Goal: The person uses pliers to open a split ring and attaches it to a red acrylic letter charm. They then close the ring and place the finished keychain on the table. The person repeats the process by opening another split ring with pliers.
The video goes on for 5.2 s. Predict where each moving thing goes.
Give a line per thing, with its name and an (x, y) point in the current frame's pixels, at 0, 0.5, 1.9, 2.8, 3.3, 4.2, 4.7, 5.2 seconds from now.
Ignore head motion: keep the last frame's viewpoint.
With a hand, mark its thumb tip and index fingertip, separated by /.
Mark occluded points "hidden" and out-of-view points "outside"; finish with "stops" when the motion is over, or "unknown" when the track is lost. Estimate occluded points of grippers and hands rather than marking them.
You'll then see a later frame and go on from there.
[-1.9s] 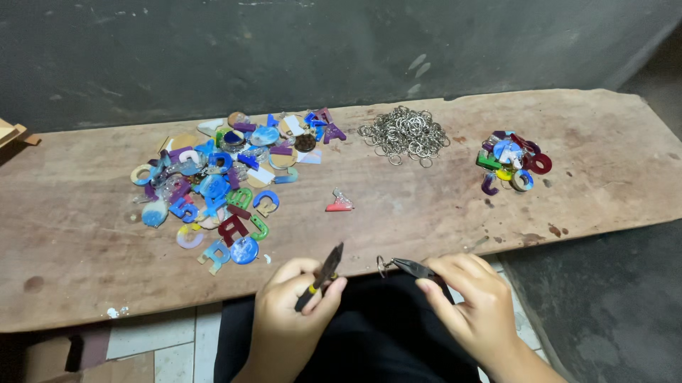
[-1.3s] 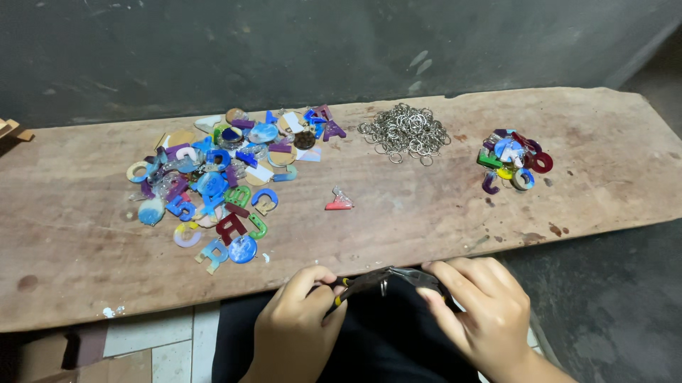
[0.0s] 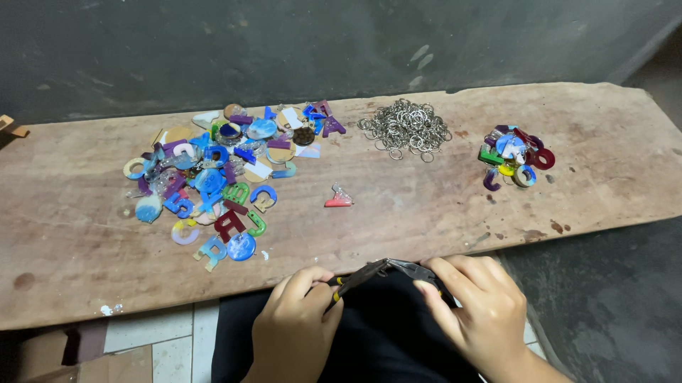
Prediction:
black and yellow pliers: (345, 284) (343, 284) (327, 240) (335, 239) (338, 244) (331, 243) (336, 248) (336, 253)
black and yellow pliers: (424, 273) (424, 272) (410, 236) (410, 236) (416, 242) (406, 239) stops
metal split ring with chain: (382, 270) (383, 269) (361, 232) (373, 228) (382, 235) (363, 225) (364, 230) (367, 235)
left hand: (328, 293)/(327, 302) (325, 295)/(325, 300) (308, 259)/(304, 252) (298, 235)/(309, 257) (354, 253)/(316, 233) (339, 251)/(311, 258) (342, 256)/(317, 266) (343, 260)/(318, 268)
right hand: (422, 279)/(429, 269) (422, 276)/(432, 268) (405, 240)/(411, 227) (404, 236)/(414, 228) (411, 245)/(417, 227) (398, 240)/(407, 224) (397, 236)/(409, 223) (401, 238)/(415, 225)

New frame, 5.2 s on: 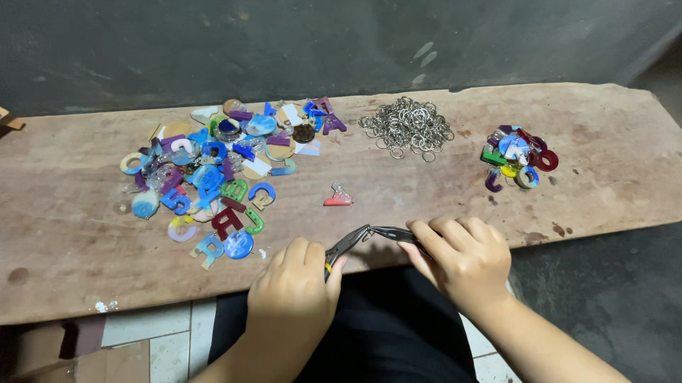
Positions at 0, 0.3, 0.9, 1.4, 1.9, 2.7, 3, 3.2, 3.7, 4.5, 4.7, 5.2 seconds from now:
black and yellow pliers: (408, 236) (406, 237) (403, 241) (396, 236) (396, 228) (398, 229) (403, 233) (403, 234) (403, 237) (402, 235) stops
right hand: (401, 238)/(415, 225) (401, 239)/(415, 228) (399, 242)/(414, 238) (398, 232)/(411, 233) (392, 219)/(413, 220) (395, 228)/(410, 223) (398, 234)/(411, 224) (400, 233)/(411, 225) (403, 234)/(415, 227) (406, 231)/(416, 227) (403, 232)/(413, 226) (400, 230)/(413, 228)

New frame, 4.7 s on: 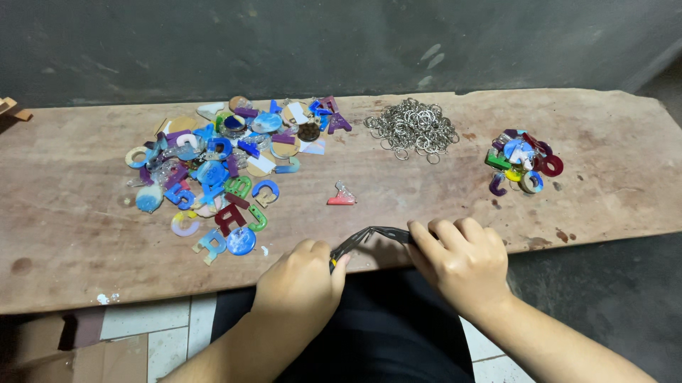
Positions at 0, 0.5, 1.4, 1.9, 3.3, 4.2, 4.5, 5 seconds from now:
black and yellow pliers: (339, 252) (341, 247) (352, 241) (338, 248) (348, 252) (347, 266) (344, 267) (343, 270)
black and yellow pliers: (405, 236) (405, 232) (407, 227) (421, 231) (422, 233) (419, 240) stops
metal split ring with chain: (368, 236) (367, 228) (373, 221) (381, 237) (379, 249) (378, 250) stops
left hand: (346, 259)/(325, 266) (348, 256)/(326, 261) (357, 248)/(349, 260) (344, 255)/(338, 262) (342, 260)/(327, 281) (341, 281)/(348, 280) (337, 277)/(343, 285) (336, 279)/(344, 287)
right hand: (408, 232)/(418, 227) (404, 231)/(418, 229) (396, 231)/(401, 227) (411, 239)/(415, 230) (410, 243)/(412, 232) (406, 249)/(407, 239) stops

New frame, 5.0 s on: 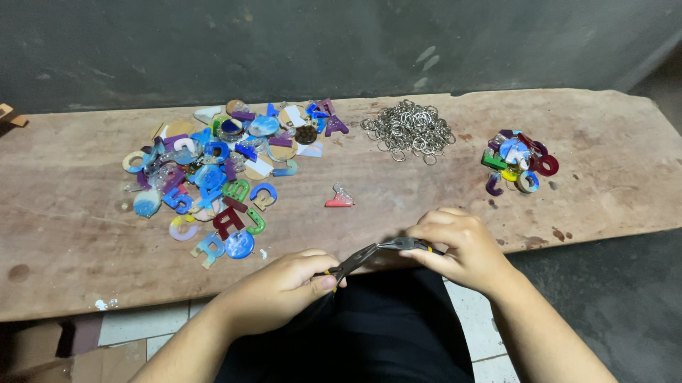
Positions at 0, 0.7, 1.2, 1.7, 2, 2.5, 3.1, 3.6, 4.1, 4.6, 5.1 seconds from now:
black and yellow pliers: (341, 271) (340, 273) (340, 274) (336, 278) (334, 270) (338, 250) (350, 258) (347, 260) (350, 258) stops
black and yellow pliers: (416, 245) (416, 245) (416, 246) (416, 245) (410, 242) (402, 245) (396, 241) (404, 238) (398, 243) (390, 242) (384, 244)
metal split ring with chain: (374, 254) (373, 256) (372, 256) (371, 257) (364, 252) (363, 241) (362, 229) (365, 234) (363, 230) hidden hidden
left hand: (335, 280)/(343, 288) (334, 279)/(348, 288) (332, 279)/(347, 289) (337, 299)/(340, 299) (334, 289)/(335, 288) (339, 265)/(332, 254) (353, 274)/(346, 269) (345, 278)/(340, 269) (354, 277)/(346, 264) (359, 270)/(352, 260) (360, 269)/(354, 260)
right hand: (401, 254)/(402, 243) (403, 255)/(403, 244) (403, 255)/(405, 244) (404, 251)/(405, 241) (404, 246)/(410, 235) (396, 248)/(399, 234) (397, 245)/(400, 225) (407, 238)/(406, 223) (397, 246)/(401, 226) (383, 248)/(384, 234) (378, 250)/(372, 239)

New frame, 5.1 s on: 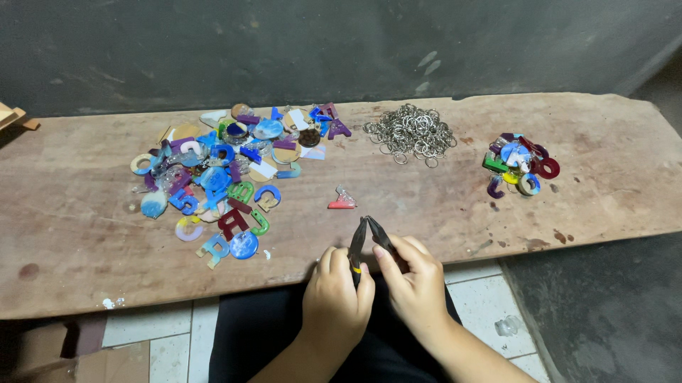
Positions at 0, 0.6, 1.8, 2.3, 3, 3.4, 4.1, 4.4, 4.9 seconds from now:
black and yellow pliers: (355, 255) (350, 253) (322, 224) (295, 244) stops
black and yellow pliers: (386, 244) (393, 241) (381, 200) (392, 198) stops
metal split ring with chain: hidden hidden (355, 205) (369, 202) (366, 198) (363, 201) (364, 199) (365, 199) (370, 199)
red and clear acrylic letter charm: (341, 202) (341, 202) (341, 202) (343, 201) (346, 196) (351, 195) (353, 198) (356, 197) (366, 197)
left hand: (362, 268)/(356, 259) (356, 272)/(345, 255) (328, 242)/(322, 228) (340, 215)/(337, 191) (348, 203)/(344, 181) (353, 202)/(348, 180) (353, 204)/(349, 183) (353, 206)/(351, 186) (366, 213)/(353, 186)
right hand: (379, 250)/(373, 239) (388, 246)/(389, 234) (385, 208)/(388, 198) (391, 206)/(398, 196) (387, 209)/(393, 198) stops

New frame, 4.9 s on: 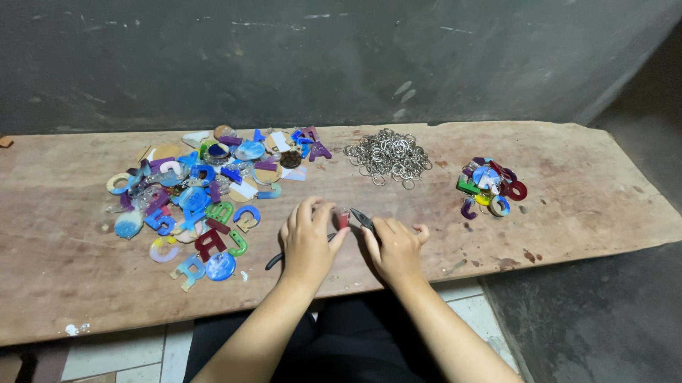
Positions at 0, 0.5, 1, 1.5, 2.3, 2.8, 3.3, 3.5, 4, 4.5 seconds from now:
black and yellow pliers: (367, 222) (376, 222) (385, 228) (398, 234) (369, 226) (347, 224) (350, 222) (357, 223) (368, 225) (370, 215)
metal split ring with chain: (350, 220) (351, 236) (351, 236) (351, 236) (351, 236) (338, 233) (341, 234) (348, 241) (358, 234) (352, 231)
red and clear acrylic letter charm: (341, 219) (349, 217) (349, 217) (330, 207) (255, 223) (256, 236) (256, 236) (258, 232) (247, 221) (246, 247)
left hand: (345, 234)/(333, 208) (335, 217)/(330, 197) (350, 221)/(349, 186) (355, 216)/(357, 197) (316, 216)/(310, 208) (326, 229)/(321, 221) (327, 238)/(322, 224) (324, 233)/(319, 220) (314, 215)/(307, 210) (324, 245)/(313, 242)
right hand: (365, 232)/(369, 223) (369, 227)/(374, 219) (382, 236)/(380, 229) (395, 244)/(396, 233) (366, 236)/(368, 226) (337, 237)/(336, 243) (341, 234)/(341, 238) (339, 234)/(341, 231) (356, 238)/(366, 236) (354, 230)/(349, 229)

